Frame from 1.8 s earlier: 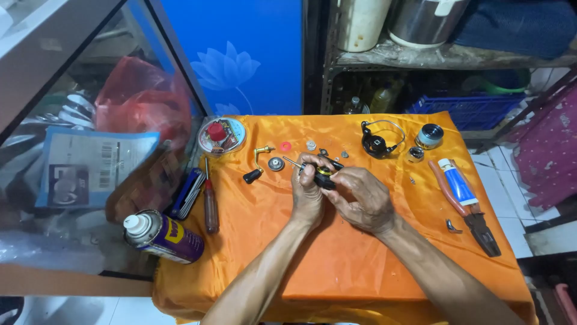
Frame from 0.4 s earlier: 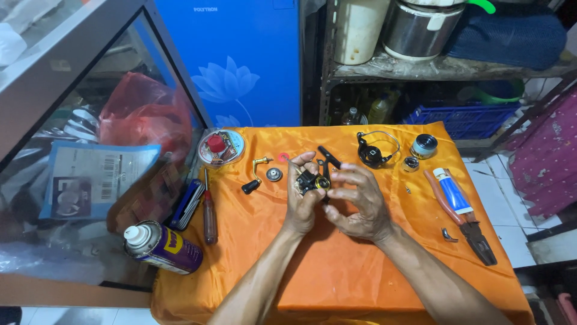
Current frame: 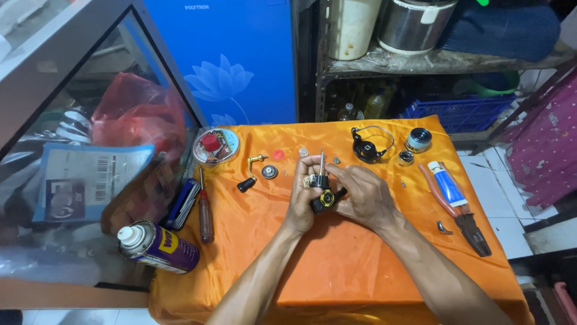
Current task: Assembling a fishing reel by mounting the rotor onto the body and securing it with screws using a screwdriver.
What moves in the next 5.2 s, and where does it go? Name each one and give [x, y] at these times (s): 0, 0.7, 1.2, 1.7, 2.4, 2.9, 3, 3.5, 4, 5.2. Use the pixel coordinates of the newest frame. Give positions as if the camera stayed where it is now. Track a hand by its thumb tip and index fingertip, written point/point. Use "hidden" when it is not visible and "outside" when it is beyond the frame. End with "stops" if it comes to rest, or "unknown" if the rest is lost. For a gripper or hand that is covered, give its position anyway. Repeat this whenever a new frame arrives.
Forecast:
black fishing reel body: [322, 194] [330, 173] [320, 169] [325, 175] [325, 175] [324, 173] [325, 173] [330, 169] [338, 176] [339, 189]
black side cover with gold ring: [327, 198] [334, 175] [317, 171] [321, 176] [322, 177] [321, 175] [321, 175] [327, 169] [339, 178] [337, 196]
small stained white rag: [307, 182] [313, 190] hidden hidden hidden hidden hidden hidden [323, 189] [321, 205]
left hand: [322, 191]/[323, 156] [341, 181]/[332, 167] [302, 159]/[326, 172] [310, 160]/[330, 172] [312, 164]/[330, 172] [312, 161]/[328, 175] [311, 160]/[328, 175] [325, 183]/[335, 167] [331, 192]/[342, 163] [339, 204]/[337, 160]
right hand: [325, 195]/[328, 163] [339, 189]/[350, 157] [344, 173]/[345, 159] [348, 174]/[348, 183] [349, 175]/[353, 187] [345, 181]/[349, 180] [347, 178]/[347, 180] [352, 173]/[350, 185] [338, 182]/[337, 165] [338, 197]/[331, 180]

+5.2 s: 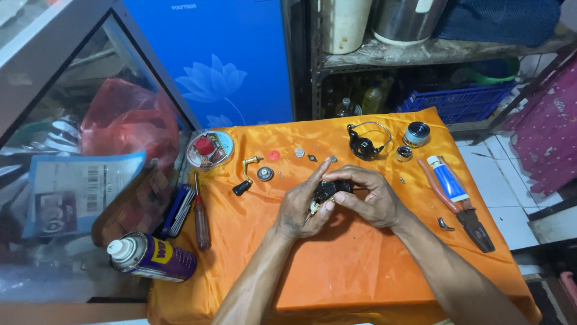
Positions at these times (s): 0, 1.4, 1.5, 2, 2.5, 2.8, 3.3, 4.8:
black fishing reel body: [333, 190] [341, 183] [339, 180] [350, 185] [343, 181] [343, 179] [341, 174] [341, 171]
black side cover with gold ring: [332, 196] hidden hidden [359, 186] hidden hidden hidden [347, 169]
small stained white rag: [315, 207] [320, 197] [320, 196] [302, 178] [309, 185] [313, 189] [320, 196] [324, 204]
left hand: [333, 204]/[330, 160] [328, 192]/[337, 169] [312, 175]/[336, 166] [308, 164]/[315, 150] [341, 198]/[329, 209] [338, 194]/[331, 208] [346, 190]/[343, 197] [347, 196]/[347, 205]
right hand: [332, 197]/[325, 180] [332, 185]/[327, 175] [333, 178]/[327, 170] [357, 170]/[341, 162] [342, 181]/[331, 170] [336, 179]/[329, 174] [350, 165]/[339, 153] [346, 176]/[339, 154]

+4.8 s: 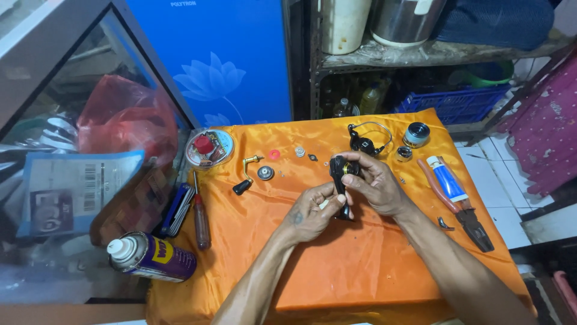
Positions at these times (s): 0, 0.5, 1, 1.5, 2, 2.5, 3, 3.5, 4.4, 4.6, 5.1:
black fishing reel body: [341, 172] [344, 178] [344, 185] [343, 184] [342, 179] [327, 187] [323, 182] [315, 179] stops
black side cover with gold ring: [347, 169] [345, 183] [342, 191] [341, 190] [338, 185] [326, 187] [322, 183] [312, 181] [314, 180] stops
small stained white rag: [324, 204] [306, 198] [307, 202] [309, 201] [311, 193] [318, 206] [316, 202] [309, 198] stops
left hand: [348, 196]/[347, 205] [342, 193]/[334, 166] [334, 190]/[333, 175] [331, 189]/[331, 174] [327, 181]/[327, 168] [305, 167]/[330, 161] [301, 166]/[327, 161] [297, 163]/[327, 155] [297, 162]/[330, 154] [298, 163]/[330, 156] [295, 158]/[331, 156]
right hand: [346, 176]/[338, 155] [338, 192]/[345, 153] [337, 196]/[338, 172] [338, 194]/[340, 174] [337, 194]/[345, 160] [327, 195]/[329, 172] [328, 194]/[334, 169] [343, 178]/[340, 174] [341, 182]/[342, 176] [343, 176]/[343, 182] [344, 176]/[341, 176]

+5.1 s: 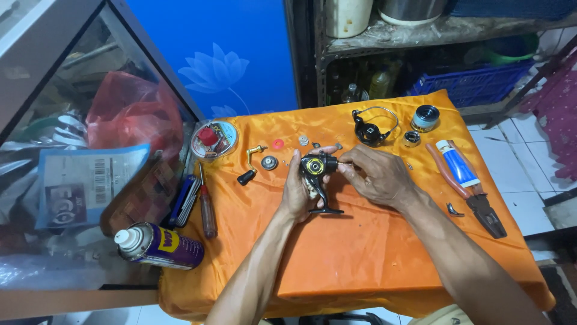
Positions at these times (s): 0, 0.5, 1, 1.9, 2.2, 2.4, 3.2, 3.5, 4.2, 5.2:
black fishing reel body: [316, 166] [304, 155] [323, 156] [330, 163] [332, 164] [336, 160] [326, 162] [328, 161] [322, 162] [325, 166]
black side cover with gold ring: [315, 166] [302, 156] [322, 156] hidden hidden hidden hidden hidden hidden [328, 157]
small stained white rag: [311, 188] [301, 180] [311, 182] [312, 182] [314, 184] [315, 185] hidden hidden [318, 187] [318, 187]
left hand: [294, 148]/[331, 144] [278, 148]/[305, 134] [306, 157]/[321, 147] [337, 173]/[330, 146] [336, 179]/[331, 149] [345, 181]/[333, 142] [311, 159]/[320, 168] [315, 164]/[319, 177] [305, 146]/[340, 168] [303, 158]/[326, 151]
right hand: [343, 165]/[341, 164] [354, 159]/[354, 139] [353, 153]/[355, 134] [337, 174]/[337, 152] [339, 172]/[340, 151] [339, 174]/[342, 159] [330, 175]/[334, 150] [330, 172]/[333, 151] [325, 176]/[334, 155] [331, 175]/[339, 158]

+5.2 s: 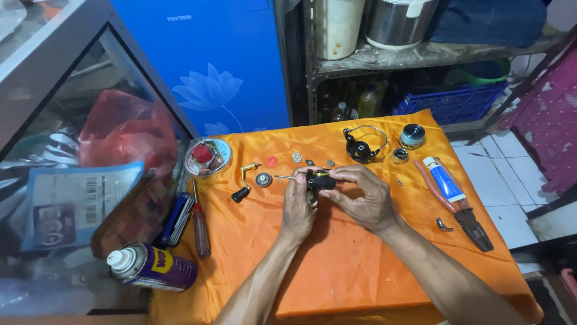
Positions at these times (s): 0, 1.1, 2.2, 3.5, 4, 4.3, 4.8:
black fishing reel body: [319, 181] [315, 187] [310, 187] stops
black side cover with gold ring: [322, 172] [318, 180] [313, 185] [316, 191] stops
left hand: [297, 173]/[319, 166] [296, 177]/[317, 172] [285, 179]/[307, 174] [302, 177]/[314, 184] [303, 180]/[314, 184] [306, 181]/[314, 184] [302, 188]/[315, 176]
right hand: [325, 190]/[332, 174] [323, 196]/[326, 183] [320, 203]/[326, 182] [317, 208]/[321, 181] [317, 208]/[327, 174] [322, 205]/[332, 175] [319, 204]/[331, 170]

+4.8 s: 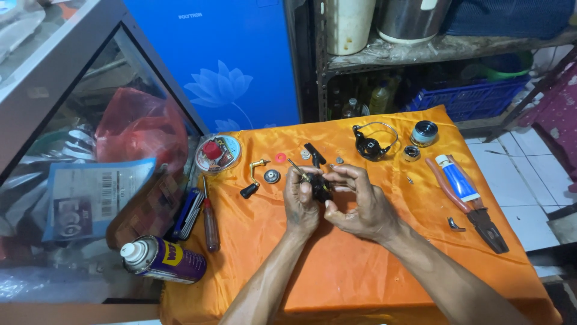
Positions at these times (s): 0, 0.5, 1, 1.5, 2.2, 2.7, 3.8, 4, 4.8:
black fishing reel body: [317, 187] [314, 191] [308, 193] [322, 189] [324, 188] [321, 185] [307, 185] [308, 184] [306, 180]
black side cover with gold ring: [324, 187] [321, 192] [315, 198] [327, 193] [329, 194] [328, 193] [336, 186] [343, 188] [321, 186]
left hand: [307, 185]/[322, 174] [300, 188]/[316, 182] [285, 177]/[310, 182] [316, 183]/[327, 174] [318, 180]/[332, 177] [303, 174]/[326, 173] [282, 168]/[309, 165] [284, 169]/[310, 165] [285, 166]/[307, 161]
right hand: [325, 202]/[337, 167] [318, 208]/[328, 171] [311, 208]/[317, 179] [317, 205]/[330, 179] [319, 204]/[333, 182] [325, 201]/[332, 185] [332, 192]/[334, 172] [338, 188]/[333, 175] [322, 194]/[320, 174]

